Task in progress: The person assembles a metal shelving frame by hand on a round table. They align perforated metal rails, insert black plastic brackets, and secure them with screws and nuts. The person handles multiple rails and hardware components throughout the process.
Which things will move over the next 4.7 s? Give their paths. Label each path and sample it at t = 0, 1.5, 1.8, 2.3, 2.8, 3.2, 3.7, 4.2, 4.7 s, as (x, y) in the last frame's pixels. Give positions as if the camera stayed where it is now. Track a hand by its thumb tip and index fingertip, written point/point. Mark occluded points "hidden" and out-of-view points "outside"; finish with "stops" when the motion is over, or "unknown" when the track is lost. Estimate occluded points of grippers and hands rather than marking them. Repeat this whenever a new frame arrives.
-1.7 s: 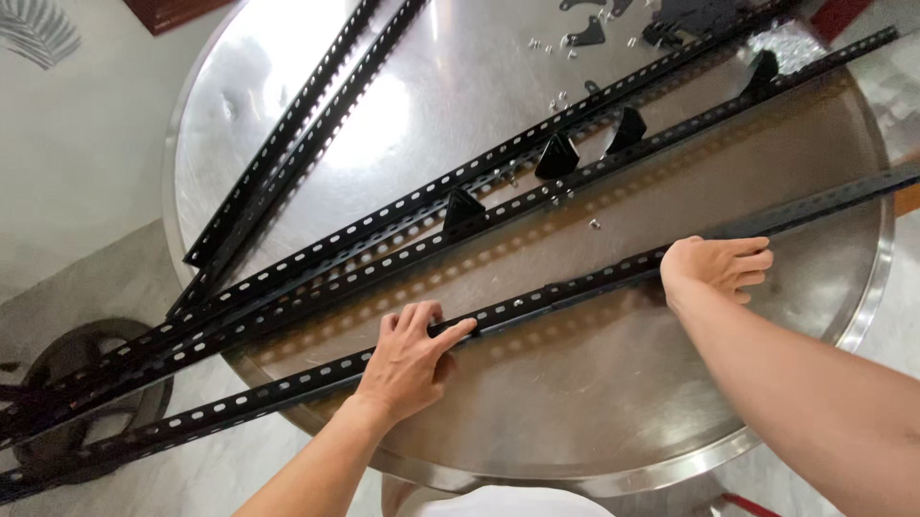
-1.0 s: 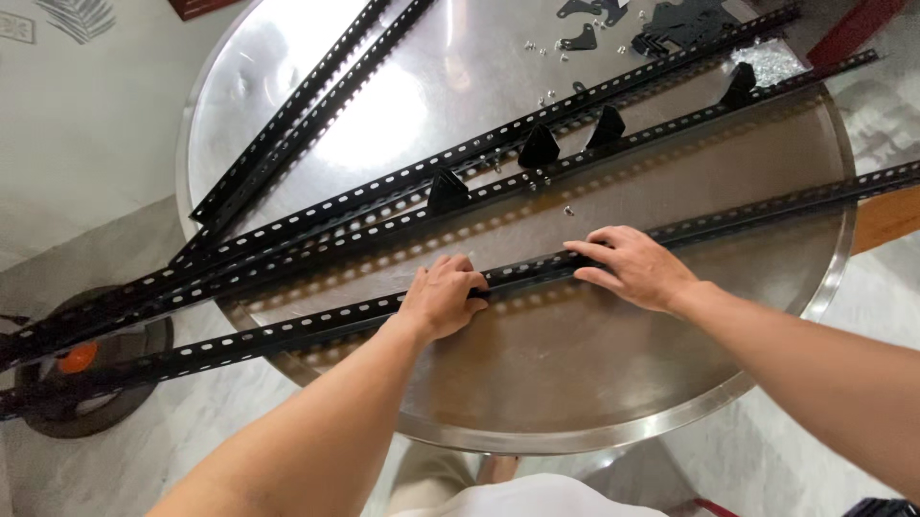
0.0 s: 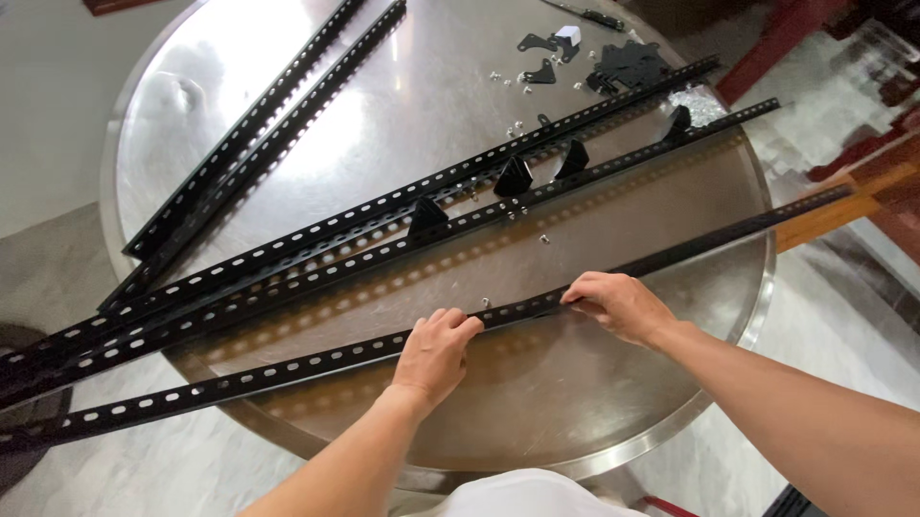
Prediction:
long black perforated rail of two overlapped sections: (500, 314) (527, 334) stops
handful of small silver nuts and bolts: hidden hidden hidden (473, 165) (472, 181) (471, 198) (527, 252) (478, 315) (515, 317)
left hand: (458, 351)/(478, 329) (493, 209)/(495, 205) (455, 170)/(458, 163) (455, 157)/(475, 162) (475, 175)/(473, 160) (467, 177)/(477, 189) (522, 244)/(532, 241) (473, 311)/(485, 304) (510, 313)/(520, 310)
right hand: (574, 309)/(566, 302) (520, 156)/(527, 134) (513, 161)/(512, 156) (494, 145)/(488, 143) (502, 111)/(498, 104) (545, 129)/(535, 140) (581, 271)/(581, 277) (593, 315)/(589, 317) (578, 322)/(566, 326)

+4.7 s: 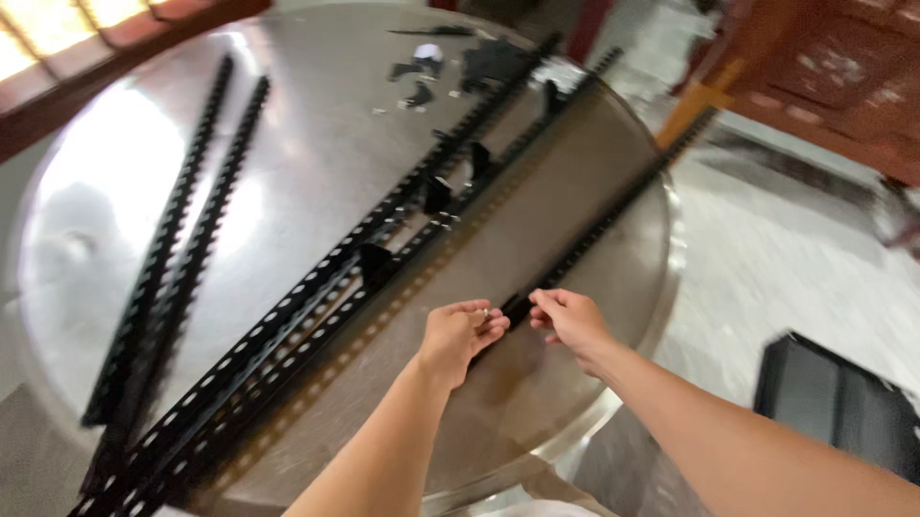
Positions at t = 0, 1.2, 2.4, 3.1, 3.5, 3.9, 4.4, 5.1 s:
long black perforated rail of two overlapped sections: (510, 313) (510, 313) (510, 313) (510, 313) (510, 313) (510, 313) (510, 313) (527, 341)
handful of small silver nuts and bolts: (486, 314) (629, 484) (466, 331) (478, 305) (466, 324) (468, 335) (471, 349) (471, 349)
small silver bolt: hidden hidden hidden hidden hidden hidden (482, 315) (519, 256)
left hand: (480, 313)/(487, 307) (608, 457)/(624, 451) (464, 316)/(469, 307) (462, 293)/(479, 281) (461, 324)/(459, 301) (434, 342)/(442, 319) (433, 342)/(440, 317) (524, 362)/(519, 342)
right hand: (539, 295)/(530, 302) (635, 487)/(617, 466) (515, 285)/(519, 292) (539, 302)/(536, 311) (538, 308)/(533, 312) (503, 312)/(496, 306) (507, 310)/(501, 298) (524, 261)/(525, 256)

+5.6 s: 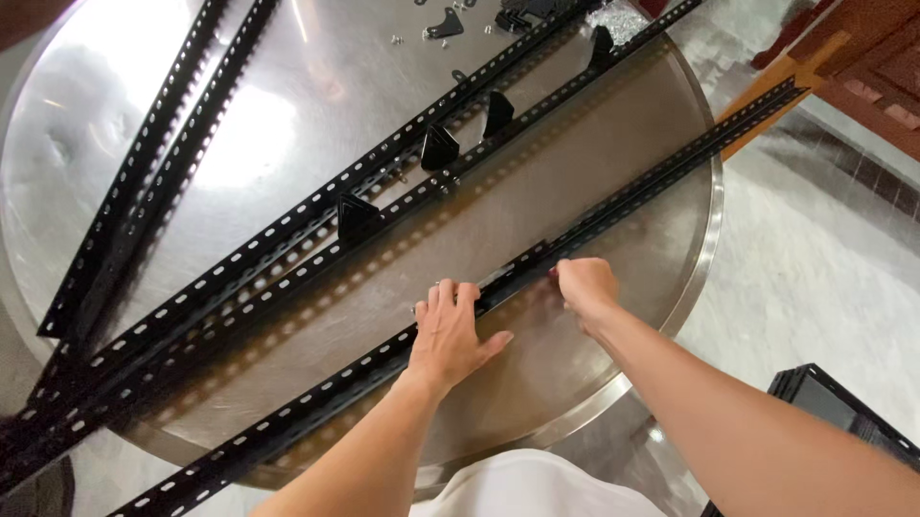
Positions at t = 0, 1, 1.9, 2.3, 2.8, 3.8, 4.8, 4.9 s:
small silver bolt: (553, 271) (487, 278) (490, 281) hidden hidden (509, 288) stops
left hand: (496, 330)/(474, 296) (485, 303)/(483, 290) (493, 301)/(489, 295) (490, 304)/(493, 284) (486, 303)/(497, 285) stops
right hand: (559, 267)/(563, 287) (496, 280)/(498, 272) (498, 286)/(496, 281) (517, 296)/(503, 287) (499, 271)/(496, 264) (511, 292)/(520, 281) (520, 308)/(511, 297) (523, 307)/(516, 297)

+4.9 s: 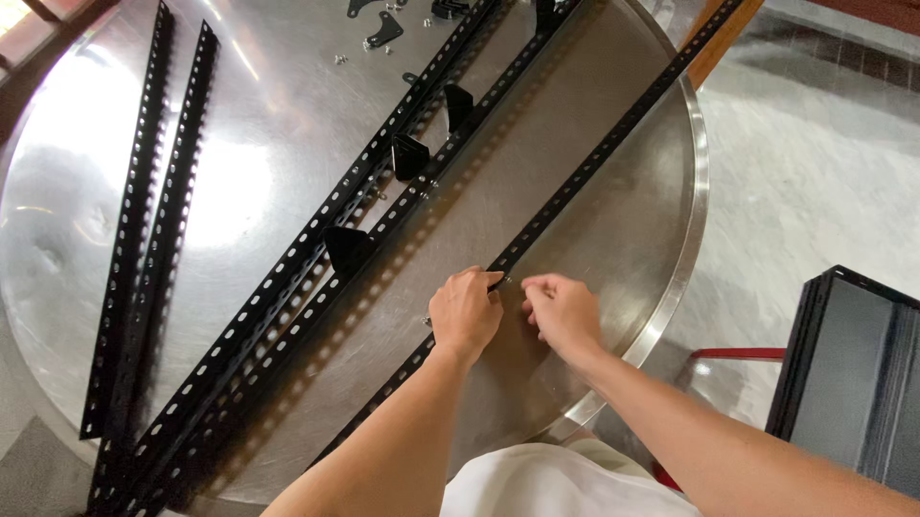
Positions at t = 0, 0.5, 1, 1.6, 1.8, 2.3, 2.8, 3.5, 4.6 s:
long black perforated rail of two overlapped sections: (486, 283) (488, 280) (487, 282) (487, 283) (489, 280) (484, 282) (486, 284) (469, 298) (469, 298)
left hand: (491, 296)/(498, 274) (489, 294)/(497, 275) (458, 278)/(455, 259) (490, 290)/(499, 274) (488, 291)/(499, 272) (488, 289)/(498, 271) (489, 291)/(499, 272) (423, 319)/(425, 309) (429, 301)/(437, 292)
right hand: (526, 294)/(517, 285) (524, 302)/(520, 287) (512, 275)/(514, 261) (511, 284)/(513, 286) (509, 276)/(509, 296) (507, 290)/(508, 304) (507, 284)/(510, 296) (517, 265)/(526, 272) (498, 301)/(500, 308)

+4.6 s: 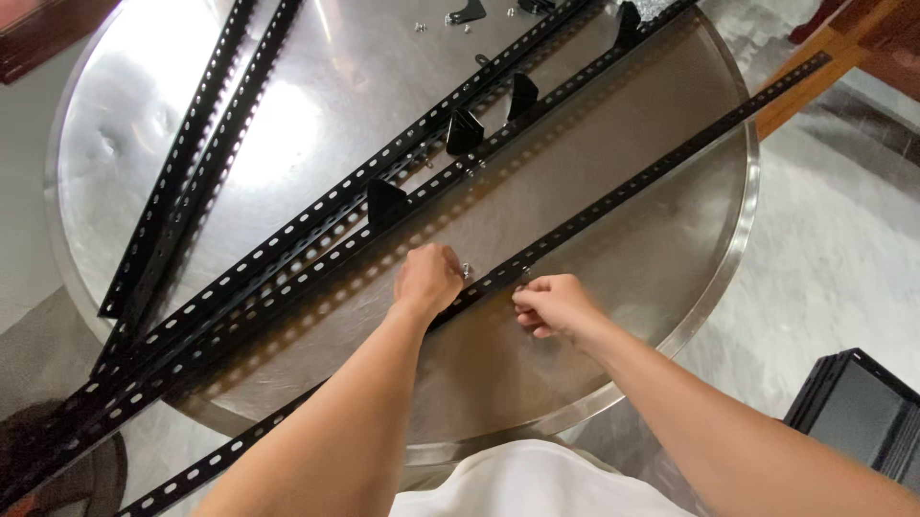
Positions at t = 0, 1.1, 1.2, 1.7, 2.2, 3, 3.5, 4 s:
long black perforated rail of two overlapped sections: (489, 283) (491, 282) (493, 278) (503, 274) (499, 267) (498, 275) (498, 270) (495, 267)
small silver bolt: (466, 270) hidden hidden hidden (501, 282) stops
small silver nut: (519, 290) (515, 286) (516, 284) hidden hidden (524, 274) (509, 284) (505, 278)
left hand: (448, 277)/(457, 270) (494, 258)/(504, 257) (491, 267)/(503, 266) (497, 272)/(511, 255) (494, 280)/(500, 266) (496, 283)/(500, 273) (499, 278)/(502, 266) (496, 278)/(497, 265)
right hand: (514, 291)/(514, 299) (515, 291)/(508, 291) (516, 289)/(507, 288) (518, 295)/(504, 287) (531, 250)/(522, 250) (527, 278)/(529, 273) (514, 285)/(509, 280) (509, 278)/(506, 276)

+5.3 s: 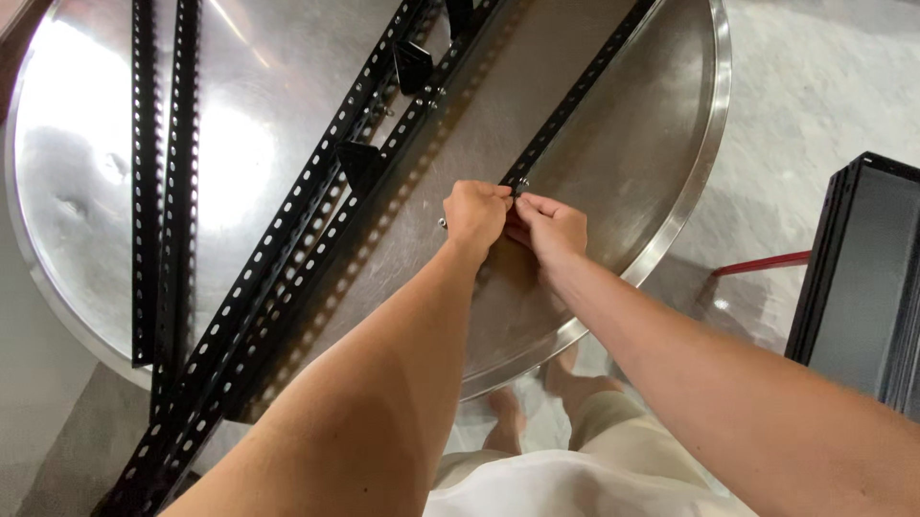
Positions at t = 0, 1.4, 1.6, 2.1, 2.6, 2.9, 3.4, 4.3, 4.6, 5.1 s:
left hand: (505, 197)/(504, 188) (502, 201)/(501, 192) (503, 201)/(506, 193) (503, 202)/(504, 192) (508, 218)/(508, 196) (499, 207)/(505, 189) (490, 203)/(497, 193) stops
right hand: (522, 200)/(514, 196) (518, 201)/(511, 201) (518, 193)/(502, 215) (519, 220)/(511, 211) (526, 223)/(525, 210) (510, 208)/(511, 206) (506, 189)/(518, 201) (510, 209)/(519, 203) (505, 196)/(508, 192) (507, 199)/(520, 202)

